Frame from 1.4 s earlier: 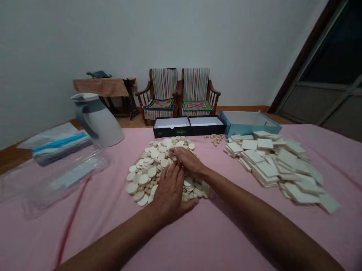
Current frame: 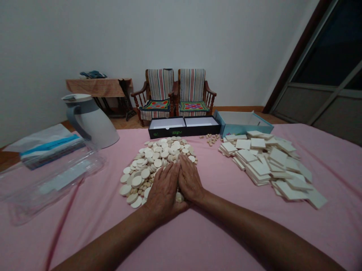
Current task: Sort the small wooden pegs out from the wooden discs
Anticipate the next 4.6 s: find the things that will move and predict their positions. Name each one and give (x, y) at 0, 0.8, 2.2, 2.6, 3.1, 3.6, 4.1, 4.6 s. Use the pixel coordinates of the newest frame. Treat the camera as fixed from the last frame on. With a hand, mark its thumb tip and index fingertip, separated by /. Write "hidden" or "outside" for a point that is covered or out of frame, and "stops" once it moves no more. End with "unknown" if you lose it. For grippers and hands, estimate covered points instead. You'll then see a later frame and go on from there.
left hand: (186, 197)/(181, 164) (186, 193)/(183, 167) (187, 194)/(184, 171) unknown
right hand: (179, 168)/(178, 156) (187, 156)/(188, 150) (195, 151)/(187, 147) (193, 152)/(186, 151) (192, 153)/(187, 156) (188, 164)/(185, 159) (194, 162)/(191, 155) (194, 162)/(191, 160)

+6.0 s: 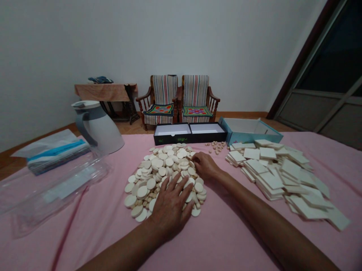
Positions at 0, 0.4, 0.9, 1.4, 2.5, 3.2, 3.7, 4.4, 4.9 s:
round wooden disc: hidden hidden hidden hidden hidden (201, 161) (210, 171) (227, 200) (227, 200)
round wooden disc: hidden hidden hidden hidden (200, 158) (200, 158) (200, 158) (203, 162) (208, 172)
small wooden peg: hidden hidden (199, 162) (206, 155) hidden hidden hidden hidden hidden
right hand: (196, 162)/(193, 162) (199, 165)/(197, 165) (203, 169)/(200, 168) (209, 156)/(204, 154) (205, 177)/(200, 175) (201, 164)/(197, 160) (213, 175)/(209, 171) (205, 163)/(203, 161) (200, 173)/(195, 168)

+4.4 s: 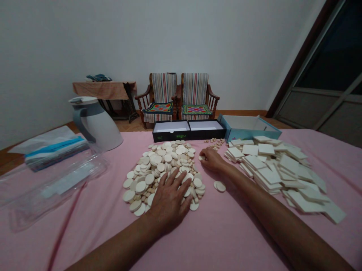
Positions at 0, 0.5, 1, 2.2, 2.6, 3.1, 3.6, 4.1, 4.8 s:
round wooden disc: (201, 158) (207, 167) (215, 179) stops
round wooden disc: hidden hidden (202, 185) (202, 185) (202, 187) (219, 196) stops
small wooden peg: hidden hidden hidden hidden hidden (199, 172) (211, 153) hidden hidden
right hand: (204, 160)/(201, 157) (199, 168)/(194, 164) (210, 171)/(205, 168) (212, 185)/(204, 182) (210, 193)/(202, 185) (205, 175)/(200, 173) (214, 158)/(208, 152) (205, 176)/(198, 174) (201, 177)/(197, 175)

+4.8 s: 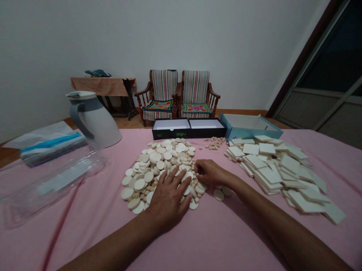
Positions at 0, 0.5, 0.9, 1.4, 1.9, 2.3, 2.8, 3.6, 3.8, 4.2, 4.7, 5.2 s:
round wooden disc: hidden hidden hidden hidden hidden hidden hidden hidden (191, 153) (206, 161) (212, 201) (212, 201)
right hand: (201, 176)/(197, 173) (209, 153)/(205, 150) (199, 174)/(193, 169) (208, 156)/(204, 151) (197, 174)/(196, 170) (196, 171)/(193, 168) (212, 168)/(210, 172) (199, 152)/(194, 148) (193, 156)/(189, 154) (206, 159)/(202, 163) (194, 151)/(190, 150) (207, 163)/(201, 163)

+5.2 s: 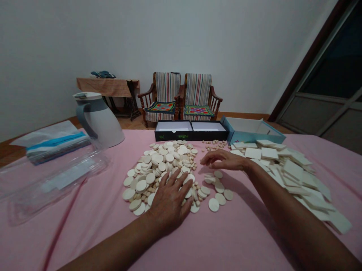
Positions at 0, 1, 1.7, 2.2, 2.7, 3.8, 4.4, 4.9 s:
left hand: (192, 198)/(195, 182) (192, 198)/(194, 181) (191, 198)/(194, 180) (189, 199)/(194, 181) (187, 201)/(193, 183) stops
right hand: (209, 166)/(203, 166) (196, 149)/(194, 149) (206, 139)/(204, 141) (209, 145)/(205, 145) (202, 163)/(200, 163) (204, 154)/(200, 153) (194, 147)/(190, 144) (211, 164)/(206, 165)

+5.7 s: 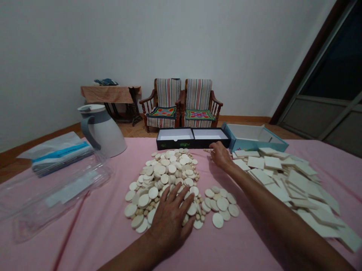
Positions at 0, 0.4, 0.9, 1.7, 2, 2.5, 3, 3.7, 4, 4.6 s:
right hand: (214, 153)/(209, 150) (197, 170)/(192, 168) (208, 160)/(204, 159) (211, 160)/(206, 157) (201, 176)/(195, 173) (213, 159)/(209, 156) (202, 179)/(198, 177) (199, 175)/(197, 172) (196, 179)/(194, 174) (207, 174)/(204, 172)

